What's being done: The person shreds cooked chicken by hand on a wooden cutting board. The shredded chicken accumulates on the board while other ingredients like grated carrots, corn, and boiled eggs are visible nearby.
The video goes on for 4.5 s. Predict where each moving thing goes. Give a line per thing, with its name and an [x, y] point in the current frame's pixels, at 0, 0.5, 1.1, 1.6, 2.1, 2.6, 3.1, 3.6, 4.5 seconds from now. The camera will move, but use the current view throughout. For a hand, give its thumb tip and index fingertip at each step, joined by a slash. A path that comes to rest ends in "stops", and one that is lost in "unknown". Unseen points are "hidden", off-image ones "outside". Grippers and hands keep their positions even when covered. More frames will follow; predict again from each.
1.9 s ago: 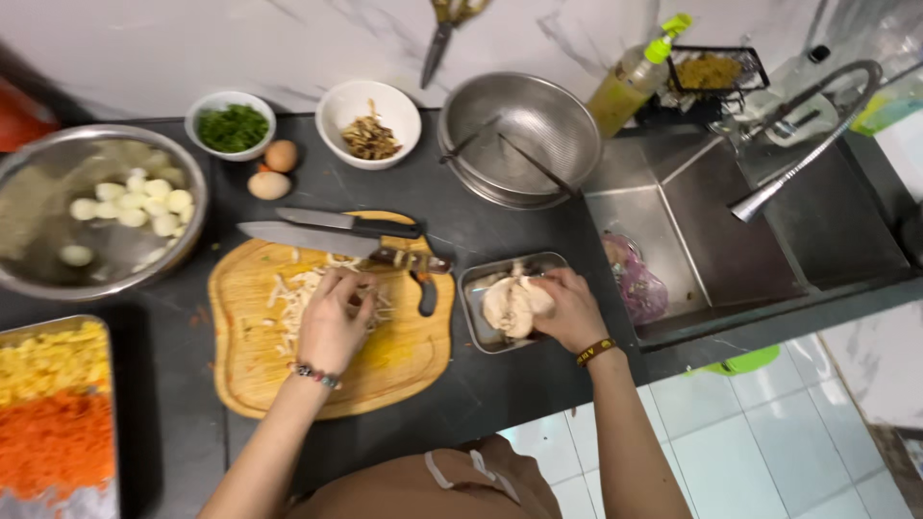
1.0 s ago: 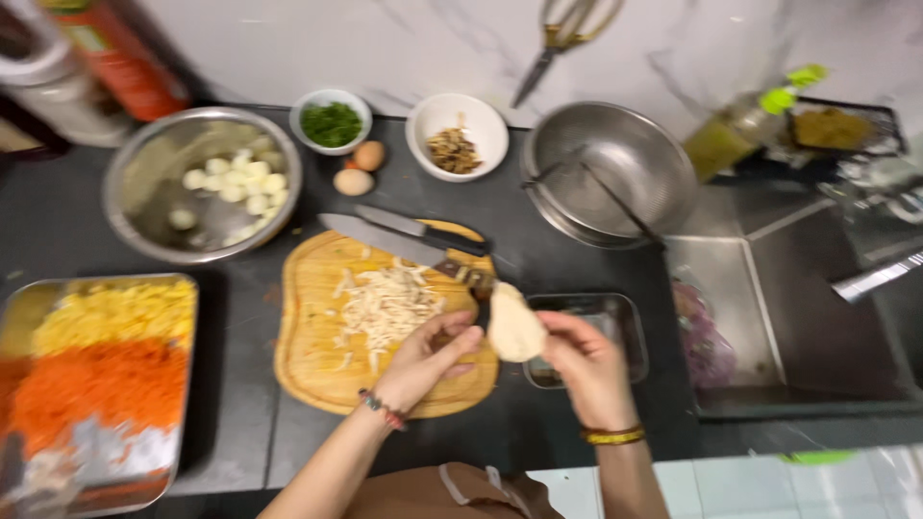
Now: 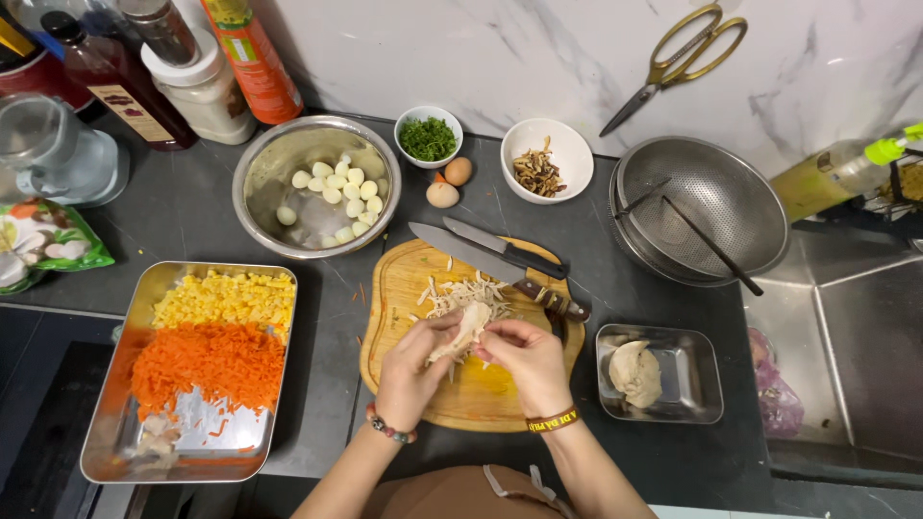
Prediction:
cooked chicken piece: [464, 330] [440, 316] [422, 313] [462, 368] [462, 368] [462, 368] [462, 368] [462, 368] [462, 330]
left hand: [461, 349]/[456, 342] [448, 332]/[432, 331] [426, 325]/[406, 320] [468, 326]/[463, 317] [447, 335]/[446, 328] [465, 334]/[461, 328] [471, 337]/[464, 327] [459, 327]/[455, 322] [473, 347]/[469, 297]
right hand: [479, 337]/[480, 330] [488, 335]/[488, 323] [500, 331]/[497, 320] [473, 326]/[479, 314] [493, 329]/[494, 320] [476, 337]/[477, 330] [479, 334]/[477, 332] [502, 317]/[501, 309] [475, 332]/[484, 313]

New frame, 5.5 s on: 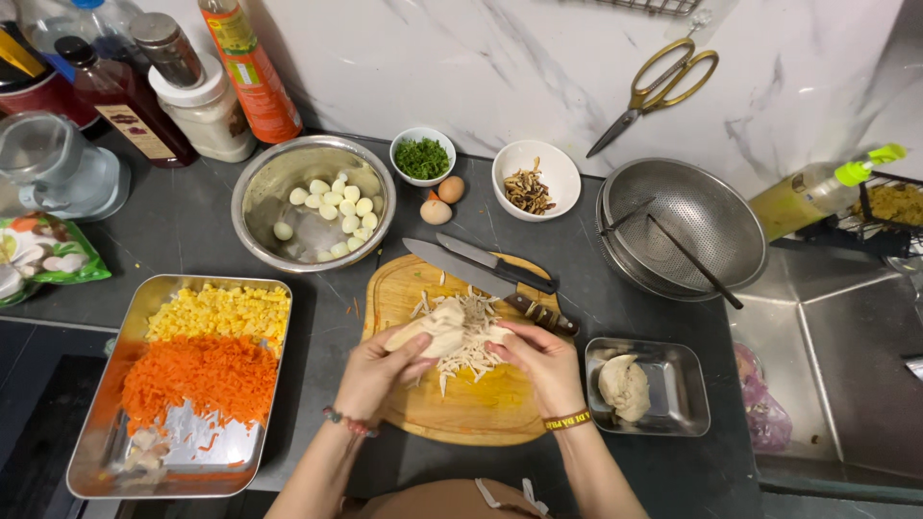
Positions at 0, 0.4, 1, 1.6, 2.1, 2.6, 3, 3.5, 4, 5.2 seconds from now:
cooked chicken piece: [431, 333] [384, 360] [372, 372] stops
left hand: [426, 345]/[428, 325] [381, 365]/[373, 360] [466, 333]/[464, 324] [452, 332]/[442, 325] [462, 332]/[452, 323] [472, 334]/[458, 323] [460, 329]/[450, 312] [472, 335]/[455, 301] [458, 329]/[446, 296] [468, 327]/[464, 317]
right hand: [502, 339]/[501, 324] [513, 342]/[513, 325] [482, 339]/[480, 327] [486, 332]/[488, 320] [472, 338]/[476, 329] [475, 330]/[474, 324] [495, 322]/[496, 321] [475, 337]/[479, 330] [490, 331]/[492, 325] [495, 324]/[494, 306]

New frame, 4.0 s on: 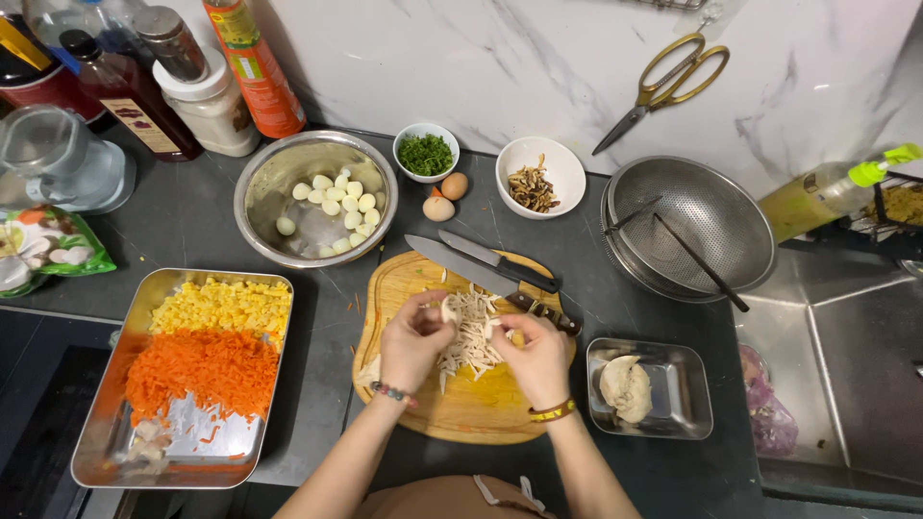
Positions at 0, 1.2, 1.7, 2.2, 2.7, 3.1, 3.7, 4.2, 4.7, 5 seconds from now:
left hand: [460, 328]/[449, 295] [471, 326]/[467, 316] [461, 327]/[458, 290] [461, 326]/[461, 318] [472, 334]/[467, 298] [463, 330]/[455, 293] [475, 334]/[469, 301] [465, 330]/[452, 282] [461, 329]/[440, 259] [488, 331]/[485, 317]
right hand: [493, 331]/[494, 324] [497, 324]/[497, 305] [482, 327]/[483, 324] [497, 321]/[496, 320] [478, 329]/[480, 327] [484, 330]/[486, 328] [477, 330]/[475, 325] [480, 329]/[478, 318] [480, 329]/[483, 325] [494, 323]/[496, 318]

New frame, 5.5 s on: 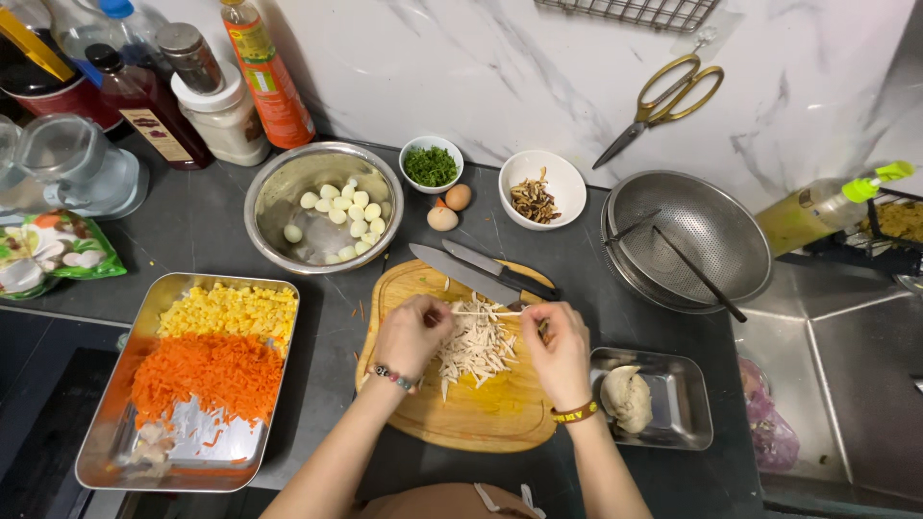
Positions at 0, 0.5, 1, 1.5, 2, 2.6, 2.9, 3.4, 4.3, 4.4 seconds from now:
cooked chicken piece: [384, 372] [384, 372] [407, 376] [412, 388] [436, 365] [447, 334] [459, 341] [490, 357] [465, 371] [465, 364]
left hand: [453, 323]/[449, 320] [430, 326]/[432, 317] [425, 385]/[411, 356] [437, 363]/[428, 352] [442, 353]/[454, 334] [452, 338]/[451, 328] [457, 349]/[465, 333] [410, 367]/[406, 352] [455, 352]/[465, 335] [457, 349]/[462, 331]
right hand: [525, 317]/[529, 318] [492, 336]/[502, 335] [475, 355]/[481, 325] [453, 360]/[453, 335] [475, 343]/[462, 335] [460, 352]/[473, 328] [467, 351]/[473, 336] [510, 345]/[498, 338] [484, 344]/[484, 342] [487, 342]/[482, 336]

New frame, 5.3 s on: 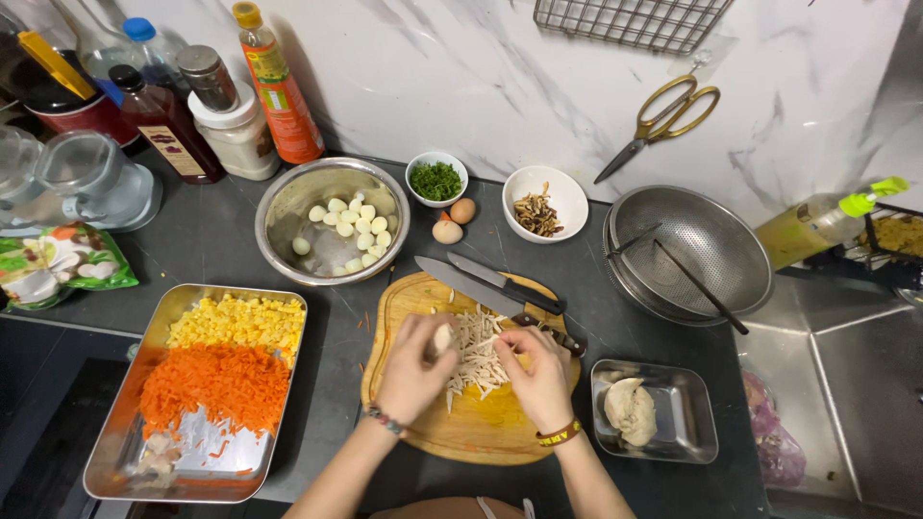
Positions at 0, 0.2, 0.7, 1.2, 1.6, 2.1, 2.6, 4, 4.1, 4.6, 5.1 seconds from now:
cooked chicken piece: [441, 339] [459, 353] [434, 341] [463, 351] [463, 343] [478, 332] [465, 333] [470, 339] stops
left hand: [456, 350]/[458, 322] [480, 350]/[476, 340] [446, 342]/[445, 332] [475, 359]/[467, 342] [470, 353]/[456, 340] [483, 342]/[477, 335] [469, 348]/[462, 343] [476, 353]/[470, 346] stops
right hand: [497, 344]/[497, 343] [486, 347]/[484, 347] [517, 347]/[515, 347] [472, 353]/[474, 347] [497, 351]/[494, 339] [493, 354]/[490, 343] [507, 345]/[511, 343] [474, 350]/[477, 341] [476, 349]/[478, 342] [479, 352]/[481, 347] [481, 353]/[482, 351]

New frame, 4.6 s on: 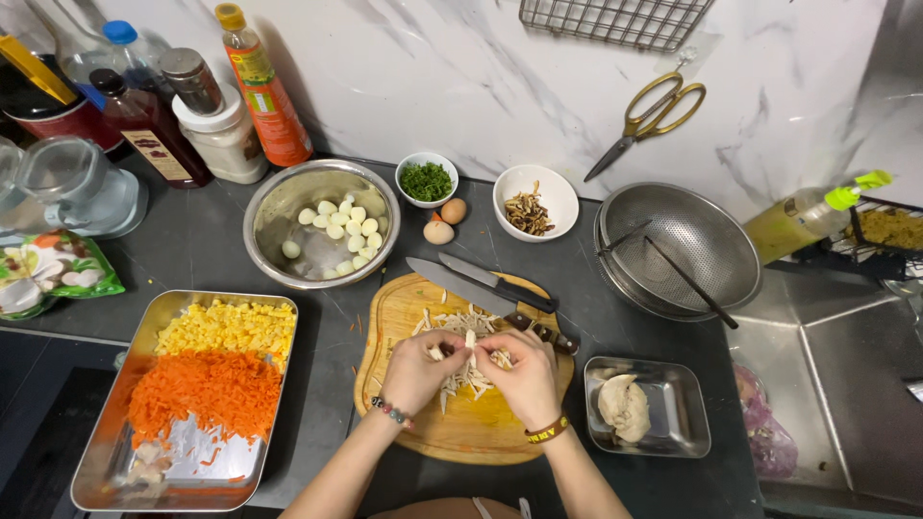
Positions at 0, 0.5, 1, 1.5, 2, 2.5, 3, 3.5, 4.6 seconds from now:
cooked chicken piece: [469, 340] [469, 341] [470, 340] [438, 346] [452, 341] [469, 337] [471, 336] [488, 322] [461, 338]
left hand: [471, 357]/[468, 349] [472, 356]/[470, 351] [471, 354]/[469, 349] [467, 350]/[463, 344] [463, 347]/[468, 336] [457, 348]/[468, 312] [460, 349]/[463, 328] [462, 326]/[461, 327] [467, 349]/[463, 342]
right hand: [474, 353]/[475, 348] [475, 354]/[477, 352] [476, 353]/[473, 349] [496, 344]/[494, 340] [470, 351]/[469, 343] [474, 347]/[474, 333] [506, 343]/[501, 330] [509, 344]/[502, 331] [494, 342]/[494, 327]

